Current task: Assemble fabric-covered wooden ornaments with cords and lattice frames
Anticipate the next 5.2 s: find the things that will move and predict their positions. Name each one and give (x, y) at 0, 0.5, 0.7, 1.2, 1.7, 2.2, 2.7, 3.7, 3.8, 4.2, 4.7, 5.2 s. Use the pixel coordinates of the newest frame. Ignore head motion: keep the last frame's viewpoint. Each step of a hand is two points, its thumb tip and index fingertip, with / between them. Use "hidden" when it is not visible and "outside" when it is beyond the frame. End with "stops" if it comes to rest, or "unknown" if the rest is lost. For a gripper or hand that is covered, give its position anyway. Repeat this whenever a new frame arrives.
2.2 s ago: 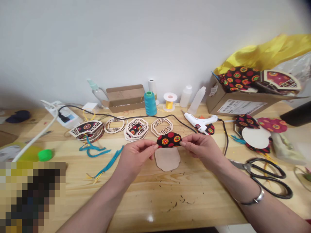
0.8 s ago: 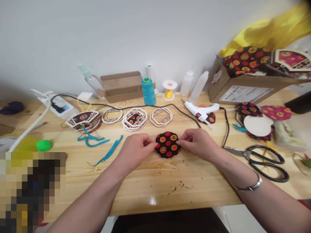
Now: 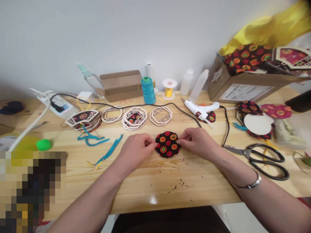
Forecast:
left hand: (156, 143)/(155, 148) (156, 143)/(154, 147) (155, 141)/(153, 145) (166, 148)/(164, 142) (169, 161)/(161, 123) (169, 157)/(161, 122) (167, 156)/(161, 122) (165, 150)/(171, 145) stops
right hand: (177, 140)/(181, 144) (177, 140)/(180, 142) (178, 137)/(179, 136) (182, 141)/(178, 141) (176, 160)/(168, 125) (175, 157)/(167, 124) (176, 157)/(168, 123) (180, 140)/(172, 124) (179, 140)/(172, 125) (179, 141)/(172, 124) (184, 136)/(179, 122) (189, 136)/(183, 125)

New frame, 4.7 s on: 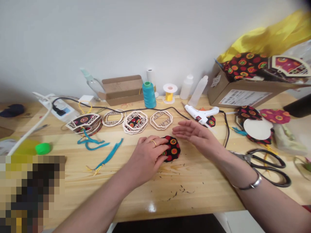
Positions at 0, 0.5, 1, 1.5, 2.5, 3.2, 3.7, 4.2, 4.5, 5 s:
left hand: (165, 154)/(172, 148) (166, 155)/(172, 148) (165, 155)/(171, 148) (166, 154)/(172, 148) (172, 166)/(169, 129) (171, 165)/(169, 129) (171, 165)/(169, 128) (172, 165)/(169, 128) (170, 158)/(170, 129) (161, 146)/(169, 130)
right hand: (185, 141)/(180, 126) (190, 141)/(184, 130) (192, 150)/(182, 143) (187, 140)/(182, 136) (191, 147)/(184, 154) (188, 147)/(185, 154) (188, 151)/(184, 161) (186, 153)/(182, 163) stops

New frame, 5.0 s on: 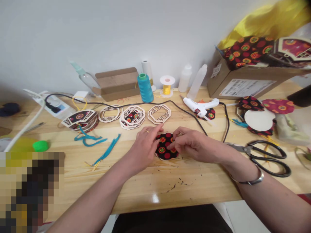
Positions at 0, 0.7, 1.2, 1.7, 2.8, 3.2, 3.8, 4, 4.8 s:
left hand: (158, 140)/(167, 124) (159, 143)/(166, 142) (166, 151)/(167, 150) (165, 154)/(165, 151) (166, 148)/(166, 143) (160, 145)/(161, 141) (158, 138)/(158, 138) (156, 135)/(159, 135) (156, 137)/(159, 138)
right hand: (184, 147)/(180, 157) (184, 148)/(180, 157) (180, 150)/(172, 150) (169, 155)/(172, 144) (179, 142)/(182, 133) (174, 143)/(178, 132) (175, 140)/(178, 130) (180, 130)/(177, 131) (179, 132)/(173, 133)

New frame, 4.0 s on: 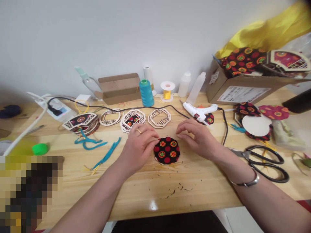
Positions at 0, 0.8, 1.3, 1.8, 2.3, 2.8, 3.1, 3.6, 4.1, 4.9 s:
left hand: (157, 139)/(159, 139) (157, 141)/(159, 142) (153, 141)/(155, 144) (160, 150)/(164, 140) (163, 154)/(162, 154) (165, 154)/(162, 156) (167, 160)/(162, 158) (168, 159)/(162, 146) (164, 157)/(161, 151) (164, 156)/(165, 143)
right hand: (180, 134)/(178, 135) (179, 136)/(173, 137) (175, 144)/(168, 142) (176, 145)/(168, 140) (175, 147)/(175, 149) (173, 153)/(172, 156) (171, 159)/(173, 158) (172, 152)/(169, 147) (173, 150)/(169, 148) (174, 147)/(168, 143)

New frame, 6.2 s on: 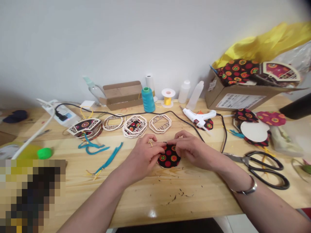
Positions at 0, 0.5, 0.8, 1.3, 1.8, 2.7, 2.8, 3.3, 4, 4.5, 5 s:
left hand: (158, 153)/(166, 154) (157, 153)/(164, 154) (157, 149)/(162, 148) (159, 150)/(163, 152) (155, 147)/(158, 148) (164, 156)/(169, 150) (167, 160)/(172, 153) (162, 154)/(169, 150) (153, 142)/(159, 137) (165, 161)/(178, 161) (167, 168)/(172, 167)
right hand: (184, 149)/(183, 160) (186, 148)/(185, 158) (190, 144)/(186, 152) (191, 147)/(189, 156) (195, 149)/(191, 158) (196, 154)/(194, 162) (196, 156)/(196, 165) (197, 156)/(196, 166) (181, 156)/(177, 158) (178, 145)/(176, 142) (166, 164)/(163, 164)

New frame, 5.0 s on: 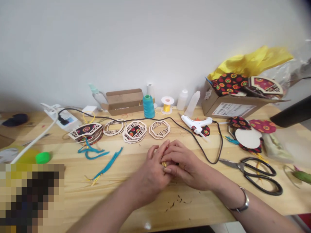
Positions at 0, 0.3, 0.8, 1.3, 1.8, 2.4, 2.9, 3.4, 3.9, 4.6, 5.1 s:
thin scalloped wooden outline frame: (159, 129) (159, 129) (159, 129) (159, 129) (159, 129) (154, 135) (157, 132) (156, 140) (166, 150) (168, 151) (168, 158)
octagonal wooden lattice insert: (159, 129) (159, 129) (159, 129) (159, 129) (159, 129) (154, 135) stops
left hand: (166, 173)/(171, 173) (170, 184)/(178, 174) (179, 197)/(186, 175) (160, 161)/(168, 159) (150, 145)/(160, 137) (150, 144)/(154, 144) (156, 145)/(160, 144) (159, 156)/(165, 151) (167, 166)/(171, 164) (158, 147)/(158, 146) (159, 152)/(160, 151)
right hand: (165, 169)/(162, 169) (166, 171)/(161, 168) (165, 181)/(169, 179) (170, 154)/(164, 154) (172, 149)/(173, 156) (173, 149)/(174, 156) (167, 166)/(167, 145) (173, 150)/(171, 136) (178, 139)/(176, 147) (175, 146)/(177, 146) (174, 148)/(174, 150)

